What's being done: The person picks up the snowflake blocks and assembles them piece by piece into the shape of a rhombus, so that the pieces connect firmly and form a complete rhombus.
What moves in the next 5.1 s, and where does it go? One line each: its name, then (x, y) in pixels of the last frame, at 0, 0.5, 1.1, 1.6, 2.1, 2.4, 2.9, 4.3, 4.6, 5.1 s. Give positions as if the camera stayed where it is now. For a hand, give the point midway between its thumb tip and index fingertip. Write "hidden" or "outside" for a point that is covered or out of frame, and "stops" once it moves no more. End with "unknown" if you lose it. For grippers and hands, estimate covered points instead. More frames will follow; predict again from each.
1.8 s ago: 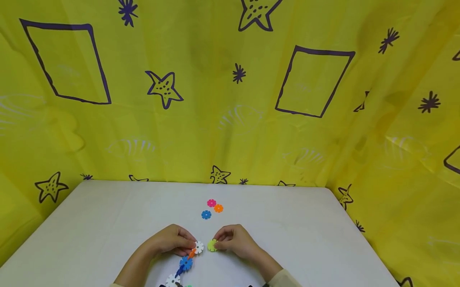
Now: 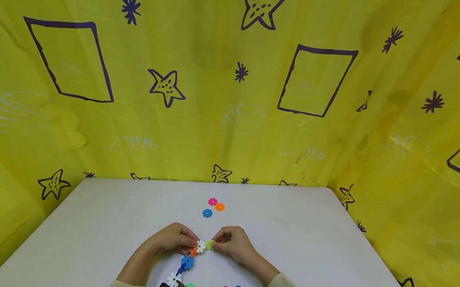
orange snowflake block: (220, 207) (220, 207) (220, 207) (220, 207) (220, 207) (220, 207) (219, 207) (223, 209) (225, 217) (223, 229)
right hand: (214, 246) (212, 246) (211, 247) (211, 246) (218, 238) (225, 222) (226, 205) (227, 208) (229, 216) (226, 227)

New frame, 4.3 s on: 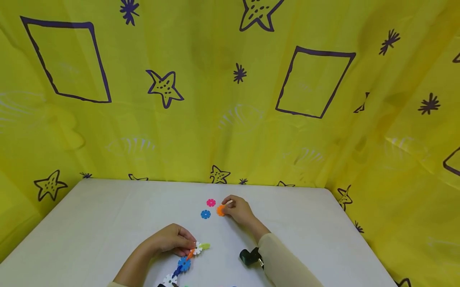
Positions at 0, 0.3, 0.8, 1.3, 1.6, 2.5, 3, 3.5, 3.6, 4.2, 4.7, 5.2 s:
multicolored snowflake block chain: (184, 265) (184, 263) (184, 261) (185, 255) stops
yellow-green snowflake block: (206, 246) (205, 245) (205, 243) (206, 237) (204, 239) (204, 238) (204, 238) (204, 239) (204, 238) (203, 238) stops
orange snowflake block: (221, 210) (223, 218) (221, 230) (220, 231) (218, 233) (213, 237) (213, 237) (212, 237) (212, 237) (211, 237) (212, 237) (209, 233)
right hand: (225, 209) (227, 217) (224, 228) (223, 228) (221, 230) (217, 234) (215, 235) (217, 235) (219, 235) (234, 270) (234, 282) (237, 255)

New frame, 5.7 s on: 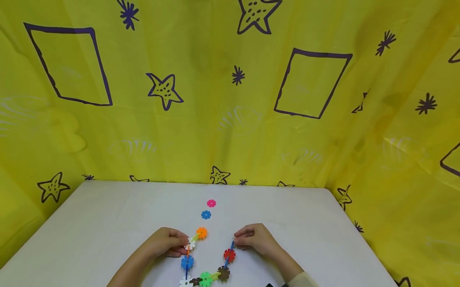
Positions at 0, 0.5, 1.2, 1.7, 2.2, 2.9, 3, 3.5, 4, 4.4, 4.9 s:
multicolored snowflake block chain: (187, 262) (188, 266) (185, 271) stops
yellow-green snowflake block: (195, 238) (194, 239) (191, 244) stops
orange snowflake block: (201, 233) (200, 235) (197, 238) stops
blue snowflake block: (206, 214) (206, 214) (206, 214) (206, 214) (206, 214) (205, 214) (205, 214) (209, 215) (211, 223) (211, 229) (209, 231)
right hand: (237, 242) (233, 254) (231, 253) (229, 222) (214, 212) (209, 215) (209, 216) (212, 216) (214, 221) (215, 228) (214, 230)

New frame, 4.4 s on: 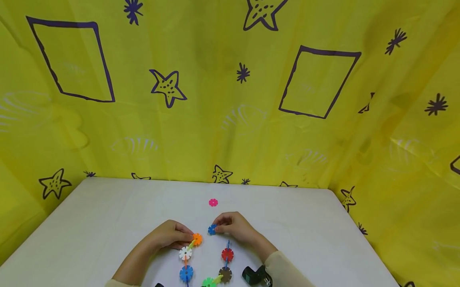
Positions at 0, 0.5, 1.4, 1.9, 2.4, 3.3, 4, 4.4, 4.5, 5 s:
blue snowflake block: (213, 229) (211, 231) (203, 228) (203, 229) (202, 230) stops
right hand: (217, 228) (215, 229) (207, 228) (208, 228) (206, 229) (205, 231) (202, 233) (204, 231) (204, 231) (211, 223)

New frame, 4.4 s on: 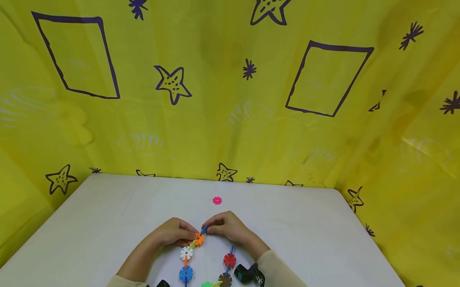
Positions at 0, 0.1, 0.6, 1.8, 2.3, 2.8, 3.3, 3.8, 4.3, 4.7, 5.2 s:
pink snowflake block: (217, 200) (217, 200) (217, 200) (216, 201) (217, 201) (219, 205) (219, 213) (217, 217) (213, 223) (213, 224) (211, 226)
right hand: (208, 230) (208, 229) (215, 221) (218, 201) (219, 202) (221, 204) (222, 211) (221, 215) (217, 219) (216, 221) (214, 223)

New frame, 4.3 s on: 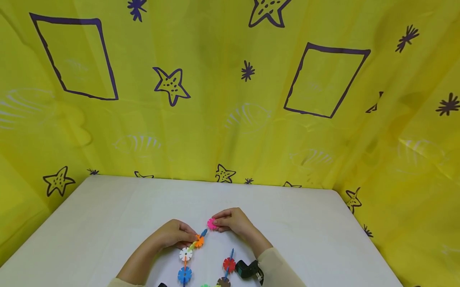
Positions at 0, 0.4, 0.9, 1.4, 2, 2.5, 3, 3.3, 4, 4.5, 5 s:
multicolored snowflake block chain: (185, 275) (185, 275) (184, 275) (184, 275) (184, 275) (184, 273) (190, 271) (194, 267) (201, 255) (206, 250) (206, 251)
yellow-green snowflake block: (192, 246) (193, 246) (192, 247) (192, 246) (192, 246) (192, 244) (194, 242) (195, 239) (197, 230) stops
orange snowflake block: (199, 242) (199, 242) (199, 242) (200, 242) (198, 242) (199, 240) (200, 237) (200, 235) (200, 226) (203, 222) (203, 222)
blue snowflake block: (204, 233) (204, 233) (204, 234) (204, 233) (203, 233) (203, 232) (203, 229) (202, 227) (201, 218) (203, 215) (204, 215)
pink snowflake block: (212, 224) (211, 226) (209, 228) (209, 228) (208, 228) (208, 227) (206, 223) (205, 220) (203, 212) (204, 209) (206, 209)
left hand: (201, 240) (201, 241) (201, 240) (201, 240) (201, 240) (201, 238) (201, 236) (200, 233) (200, 225) (203, 222) (204, 213)
right hand: (216, 221) (215, 222) (213, 225) (213, 225) (212, 227) (212, 224) (235, 219) (248, 227) (250, 241) (247, 230) (241, 224)

